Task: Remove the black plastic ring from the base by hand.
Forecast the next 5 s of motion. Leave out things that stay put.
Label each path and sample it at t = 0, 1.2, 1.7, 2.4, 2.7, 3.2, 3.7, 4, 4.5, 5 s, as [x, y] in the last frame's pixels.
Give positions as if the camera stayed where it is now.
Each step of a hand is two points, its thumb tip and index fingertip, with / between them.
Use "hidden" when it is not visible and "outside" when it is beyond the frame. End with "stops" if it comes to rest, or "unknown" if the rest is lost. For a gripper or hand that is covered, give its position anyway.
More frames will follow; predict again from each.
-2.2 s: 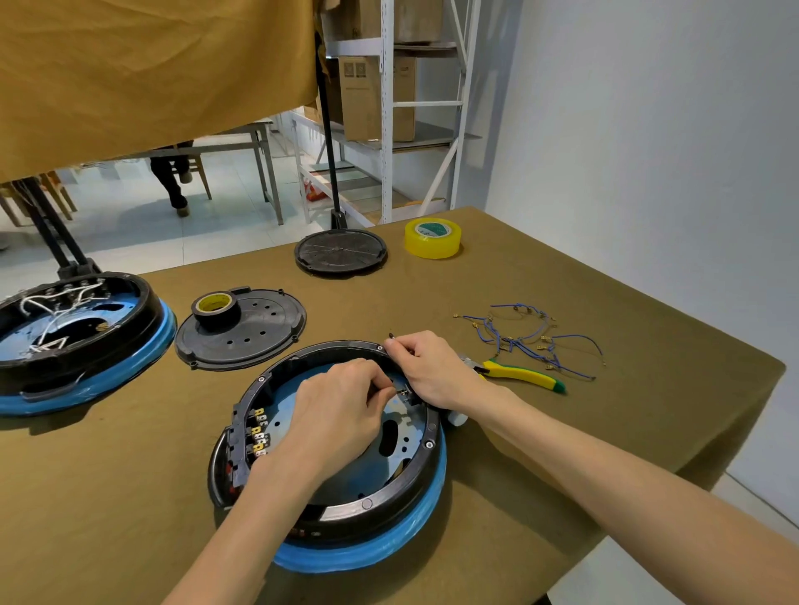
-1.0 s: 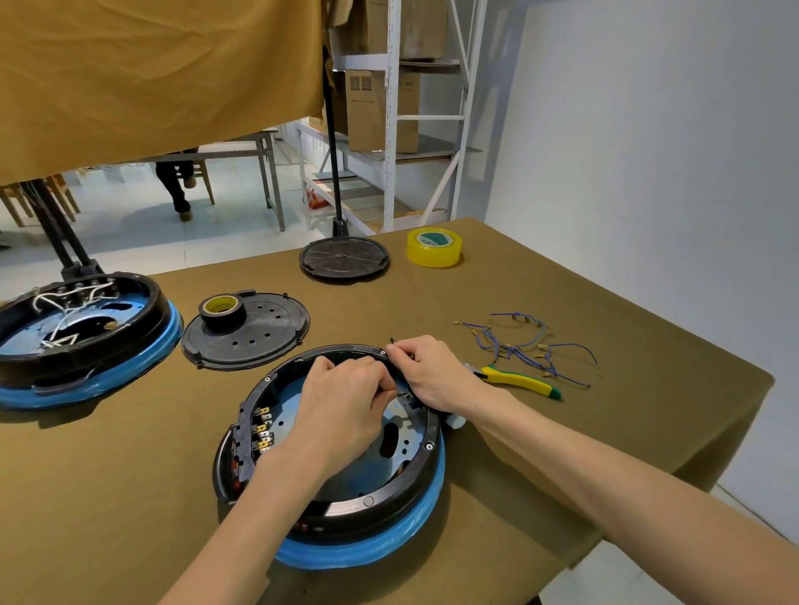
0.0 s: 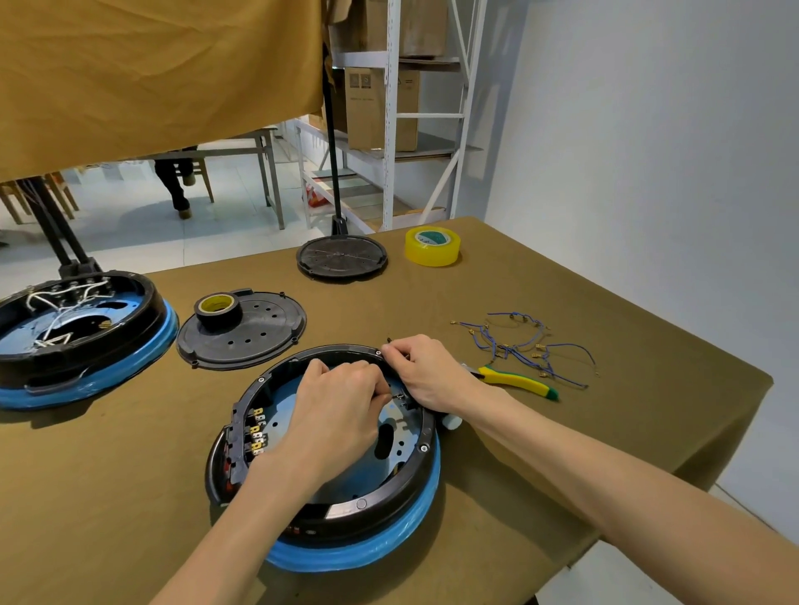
round blue base with black plastic ring: [326, 455] [327, 457] [336, 457] [336, 454] [333, 455] [341, 452] [344, 450] [352, 450] [340, 437] [342, 440]
gray-handled screwdriver: [449, 420] [449, 420] [449, 420] [449, 420] [454, 396] [463, 358] [409, 385] stops
left hand: [387, 387]/[385, 389] [381, 365]/[384, 366] [387, 356]/[383, 343] [411, 391]/[395, 346] [367, 390]/[360, 353] [300, 402]/[294, 367] [274, 387]/[270, 355] [257, 403]/[254, 387] [256, 437]/[273, 415] [287, 448]/[291, 462]
right hand: [384, 343]/[404, 373] [383, 343]/[402, 378] [408, 343]/[400, 361] [438, 350]/[436, 355] [406, 373]/[423, 372] [429, 339]/[433, 337] [371, 375]/[384, 358] [378, 375]/[373, 329] [381, 355]/[371, 333] [357, 498]/[358, 458]

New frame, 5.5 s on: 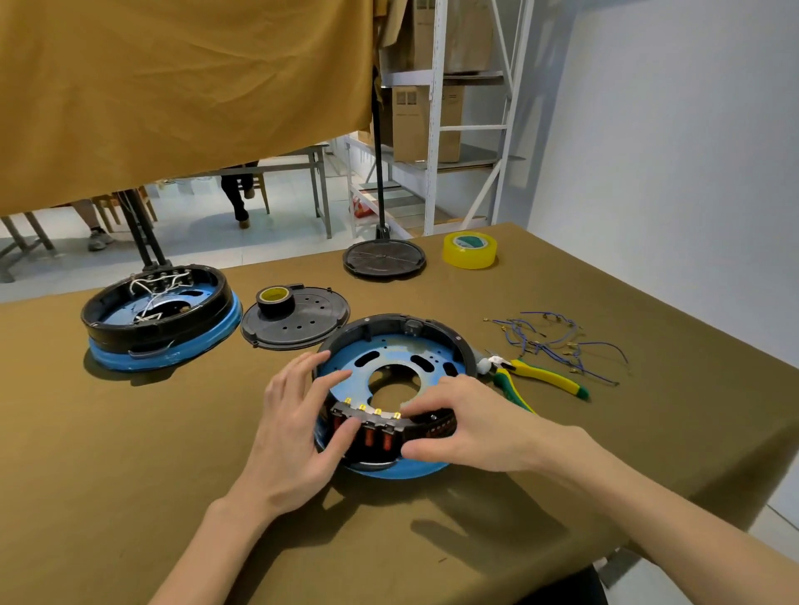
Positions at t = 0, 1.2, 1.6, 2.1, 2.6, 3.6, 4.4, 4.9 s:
round blue base with black plastic ring: [395, 394] [394, 392] [395, 392] [380, 399] [355, 417] [378, 481] stops
left hand: [356, 413]/[351, 373] [423, 429]/[410, 411] [423, 430]/[409, 410] [433, 438]/[430, 403] [381, 381]/[410, 354] [415, 397]/[416, 374] [420, 397]/[415, 371] [423, 395]/[414, 371]
right hand: [402, 442]/[394, 416] [422, 429]/[410, 417] [419, 430]/[409, 420] [449, 423]/[433, 385] [412, 396]/[427, 385] [413, 395]/[416, 396] [412, 398]/[416, 380] [413, 399]/[418, 383]

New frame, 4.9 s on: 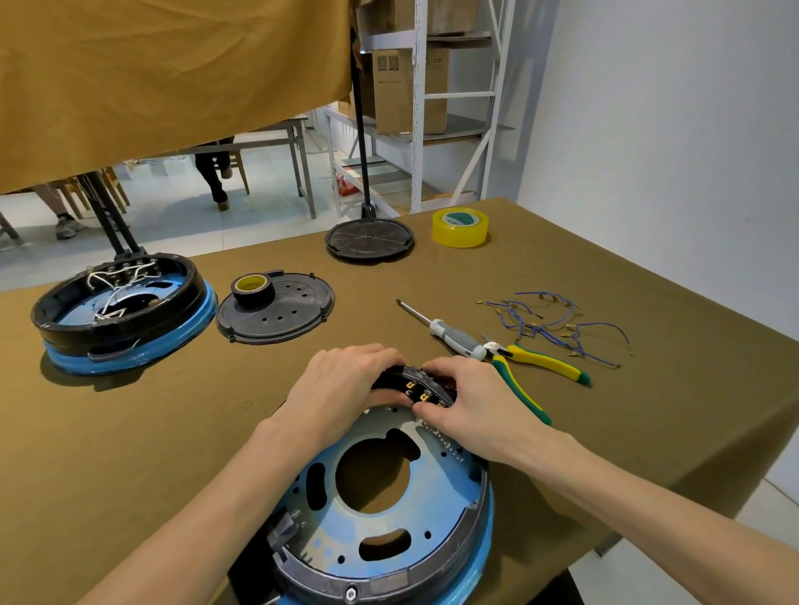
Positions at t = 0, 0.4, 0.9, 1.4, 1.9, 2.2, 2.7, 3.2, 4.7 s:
round blue base with black plastic ring: [370, 490] [369, 490] [364, 487] [334, 426] [336, 410] [335, 410] [338, 401] [344, 398] [340, 390]
left hand: [416, 391]/[406, 364] [414, 393]/[407, 367] [397, 369]/[390, 361] [402, 376]/[416, 377] [409, 407]/[416, 405] [410, 407]/[421, 406] [416, 410]/[421, 394] [414, 406]/[424, 397] [407, 387]/[416, 386]
right hand: [406, 397]/[410, 378] [405, 397]/[409, 374] [427, 377]/[432, 393] [449, 409]/[433, 407] [415, 428]/[425, 426] [422, 424]/[420, 426] [420, 404]/[418, 410] [418, 414]/[423, 421] [412, 410]/[419, 414]

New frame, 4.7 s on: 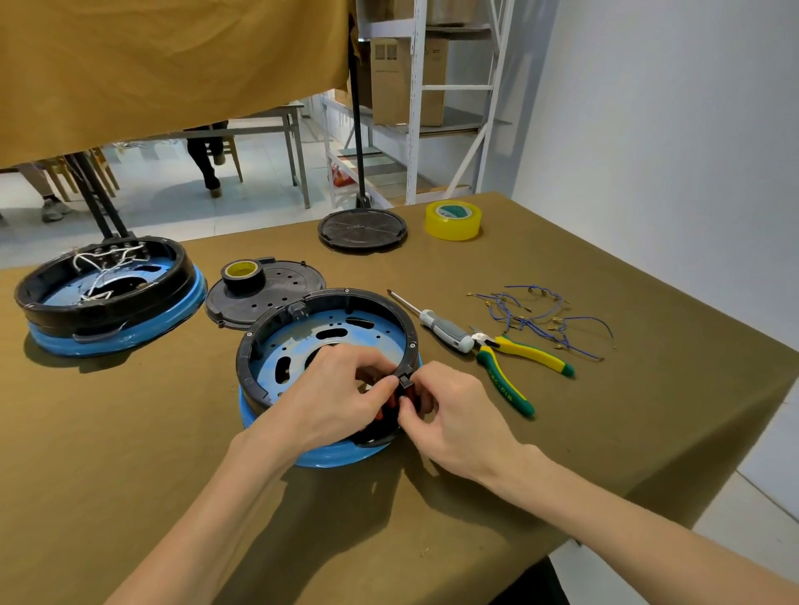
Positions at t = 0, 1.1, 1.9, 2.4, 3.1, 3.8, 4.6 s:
round blue base with black plastic ring: [328, 375] [330, 368] [330, 366] [320, 373] [329, 358] stops
small black rocker switch: [411, 395] [458, 335] [478, 311] stops
left hand: [395, 374]/[403, 373] [402, 363]/[395, 368] [397, 365]/[385, 367] [370, 399]/[367, 362] [383, 368]/[378, 344] stops
right hand: [398, 396]/[406, 400] [449, 341]/[456, 328] [430, 365]/[424, 364] [373, 410]/[386, 397] [389, 384]/[395, 376] stops

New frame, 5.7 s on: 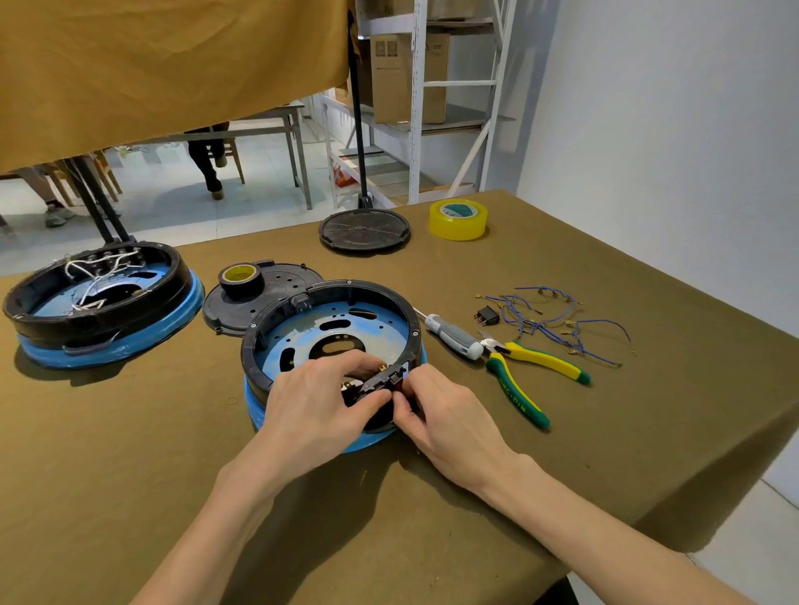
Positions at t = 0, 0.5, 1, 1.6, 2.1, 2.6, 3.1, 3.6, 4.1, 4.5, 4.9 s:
left hand: [386, 385]/[385, 363] [390, 385]/[390, 361] [387, 385]/[387, 365] [387, 379]/[383, 372] [388, 380]/[386, 357] [389, 380]/[385, 366] [388, 384]/[388, 355] [385, 400]/[369, 370] [382, 388]/[373, 370] [394, 370]/[382, 362] [395, 352]/[387, 379]
right hand: [391, 394]/[401, 400] [387, 393]/[404, 402] [389, 387]/[405, 398] [389, 390]/[400, 396] [386, 388]/[398, 392] [389, 392]/[398, 398] [397, 386]/[409, 369] [385, 386]/[373, 379] [389, 378]/[372, 374] [399, 389]/[383, 334] [404, 390]/[399, 353]

